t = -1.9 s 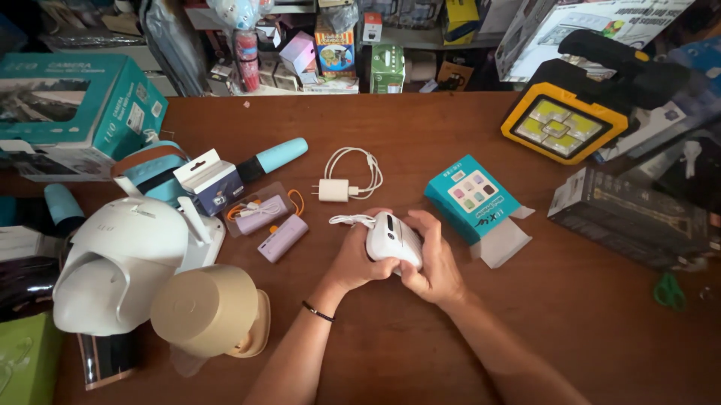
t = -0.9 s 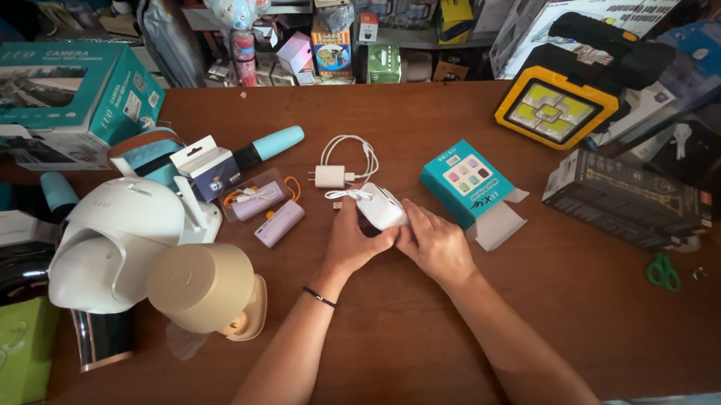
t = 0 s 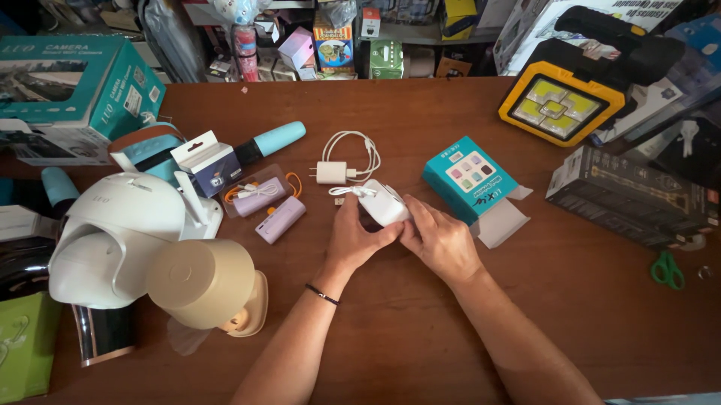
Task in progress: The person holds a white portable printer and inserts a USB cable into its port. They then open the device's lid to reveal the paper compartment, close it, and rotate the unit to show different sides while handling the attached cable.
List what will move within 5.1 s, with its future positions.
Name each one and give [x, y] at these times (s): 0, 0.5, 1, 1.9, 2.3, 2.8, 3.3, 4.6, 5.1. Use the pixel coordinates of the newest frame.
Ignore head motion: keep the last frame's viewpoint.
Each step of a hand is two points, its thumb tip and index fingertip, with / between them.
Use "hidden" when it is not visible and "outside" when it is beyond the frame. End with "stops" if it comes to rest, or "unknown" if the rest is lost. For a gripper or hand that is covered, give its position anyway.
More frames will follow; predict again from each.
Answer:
white portable printer: [383, 204] [382, 205] [390, 214] [389, 235] [386, 231] [381, 219] [386, 215] [388, 231] [388, 231]
left hand: [406, 227]/[374, 190] [404, 226]/[370, 188] [389, 239]/[380, 180] [393, 243]/[399, 192] [383, 232]/[393, 191] [365, 204]/[380, 197] [364, 189]/[376, 196] [369, 197]/[381, 201] [371, 198]/[382, 201]
right hand: [405, 221]/[405, 200] [407, 219]/[407, 202] [394, 244]/[410, 182] [388, 268]/[395, 204] [390, 269]/[402, 203] [397, 254]/[413, 182] [382, 265]/[407, 215] [400, 239]/[397, 233] [400, 237]/[397, 234]

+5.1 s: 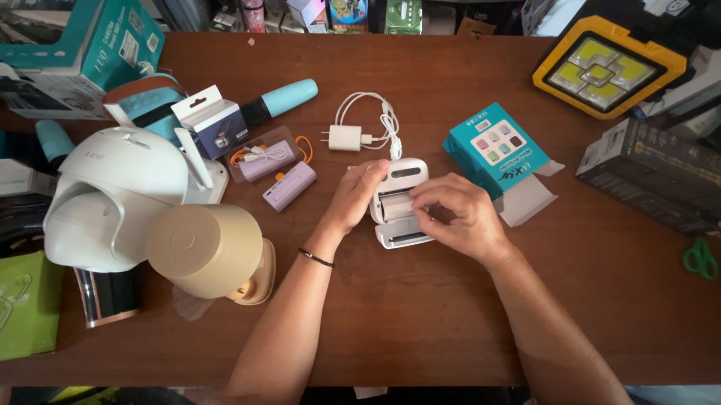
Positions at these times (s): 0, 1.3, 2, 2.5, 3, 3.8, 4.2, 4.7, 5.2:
right hand: [415, 210]/[412, 207] [413, 212]/[411, 207] [415, 206]/[413, 200] [416, 206]/[415, 201] [419, 207]/[416, 200] [424, 196]/[424, 191] [426, 192]/[425, 187] [428, 191]/[427, 186] [427, 189]/[429, 179]

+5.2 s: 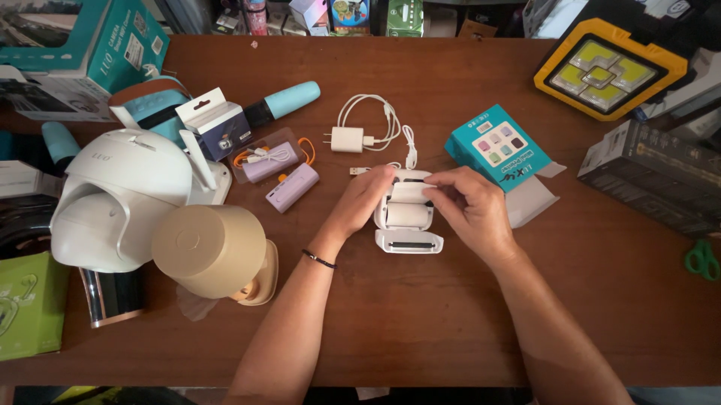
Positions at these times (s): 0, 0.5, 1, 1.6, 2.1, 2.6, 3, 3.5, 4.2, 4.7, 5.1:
white portable printer: [406, 209] [406, 209] [403, 205] [406, 199] [405, 200] [407, 198] [419, 185] [415, 182] [410, 179] stops
left hand: [391, 173]/[401, 178] [411, 203]/[406, 183] [396, 181]/[399, 174] [393, 180]/[399, 170] [396, 183]/[404, 173] [402, 199]/[402, 169] [418, 207]/[402, 161] [424, 202]/[401, 149] [406, 185]/[388, 152] [399, 184]/[389, 156] [399, 182]/[390, 155]
right hand: [428, 190]/[430, 180] [430, 188]/[432, 172] [427, 240]/[447, 150] [409, 240]/[425, 154] [409, 217]/[422, 155] [415, 206]/[424, 154] [428, 192]/[438, 151] [431, 194]/[438, 155] [427, 190]/[434, 149] [432, 183]/[432, 152] [433, 184]/[433, 152]

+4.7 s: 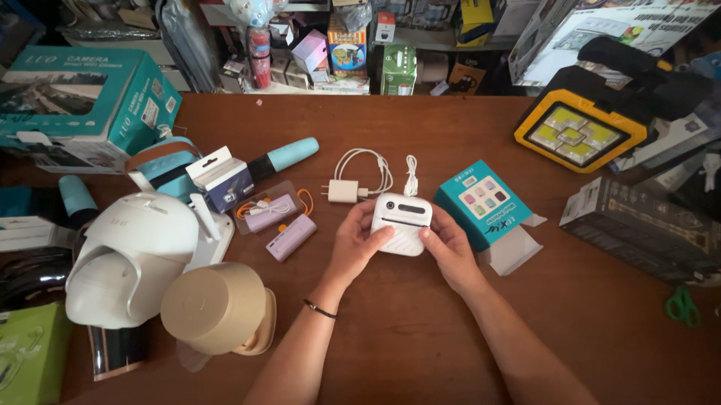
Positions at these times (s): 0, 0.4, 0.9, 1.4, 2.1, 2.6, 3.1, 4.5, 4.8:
white portable printer: [401, 224] [401, 224] [400, 221] [401, 223] [402, 222] [404, 222] [406, 219] [417, 219] [409, 219]
left hand: [392, 229]/[382, 202] [392, 227]/[383, 202] [389, 225]/[382, 201] [391, 228]/[383, 205] [392, 228]/[383, 205] [389, 226]/[384, 204] [391, 223]/[386, 197] [431, 257]/[391, 199] [404, 233]/[382, 195]
right hand: [422, 228]/[422, 199] [423, 229]/[422, 198] [417, 233]/[419, 199] [418, 230]/[419, 199] [417, 228]/[417, 199] [422, 226]/[420, 198] [427, 221]/[427, 195] [449, 209]/[433, 196] [435, 213]/[427, 191]

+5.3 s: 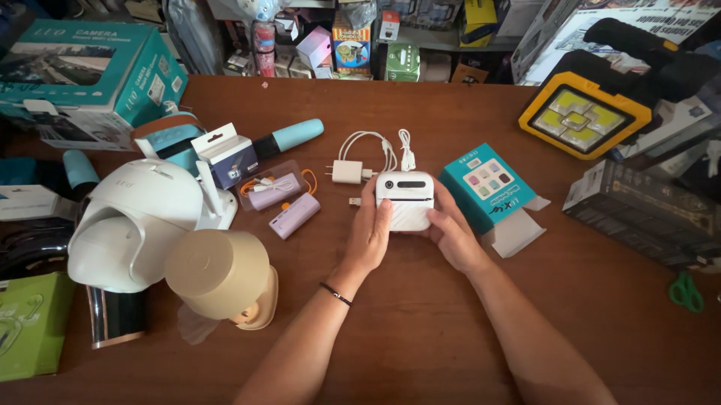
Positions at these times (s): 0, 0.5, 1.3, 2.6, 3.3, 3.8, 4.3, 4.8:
white portable printer: [404, 201] [409, 203] [410, 203] [413, 198] [419, 205] [419, 205] [421, 204] [414, 203]
left hand: [389, 195]/[383, 168] [406, 211]/[391, 180] [403, 209]/[392, 178] [399, 203]/[395, 184] [410, 214]/[405, 190] [407, 210]/[402, 190] [415, 221]/[404, 190] [414, 224]/[394, 194]
right hand: [430, 206]/[423, 173] [432, 210]/[427, 178] [432, 209]/[428, 177] [409, 221]/[437, 176] [448, 198]/[432, 176] [450, 197]/[436, 177] [452, 195]/[434, 178] [438, 198]/[430, 181]

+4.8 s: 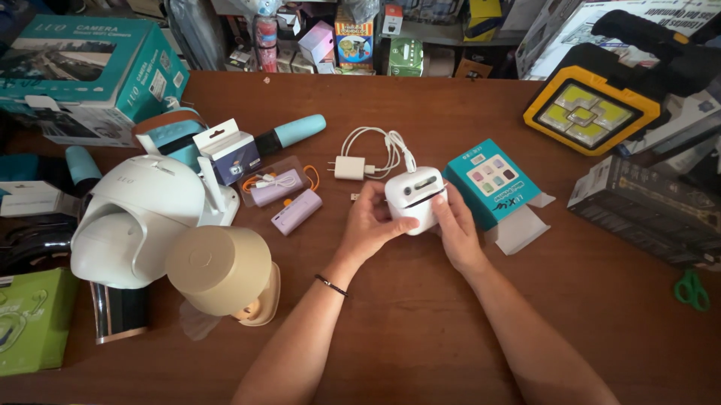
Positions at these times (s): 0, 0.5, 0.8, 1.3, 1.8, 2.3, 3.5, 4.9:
white portable printer: [416, 200] [418, 204] [417, 203] [416, 201] [399, 205] stops
left hand: [416, 222]/[396, 191] [415, 224]/[392, 194] [413, 228]/[391, 172] [406, 221]/[392, 174] [390, 197]/[397, 180] [389, 200]/[394, 184] [389, 208]/[388, 169] [385, 211]/[383, 168]
right hand: [441, 195]/[432, 179] [425, 234]/[430, 185] [419, 226]/[436, 177] [449, 222]/[454, 172] [420, 250]/[426, 220] [404, 266]/[413, 229] [400, 236]/[410, 214] [400, 240]/[410, 228]

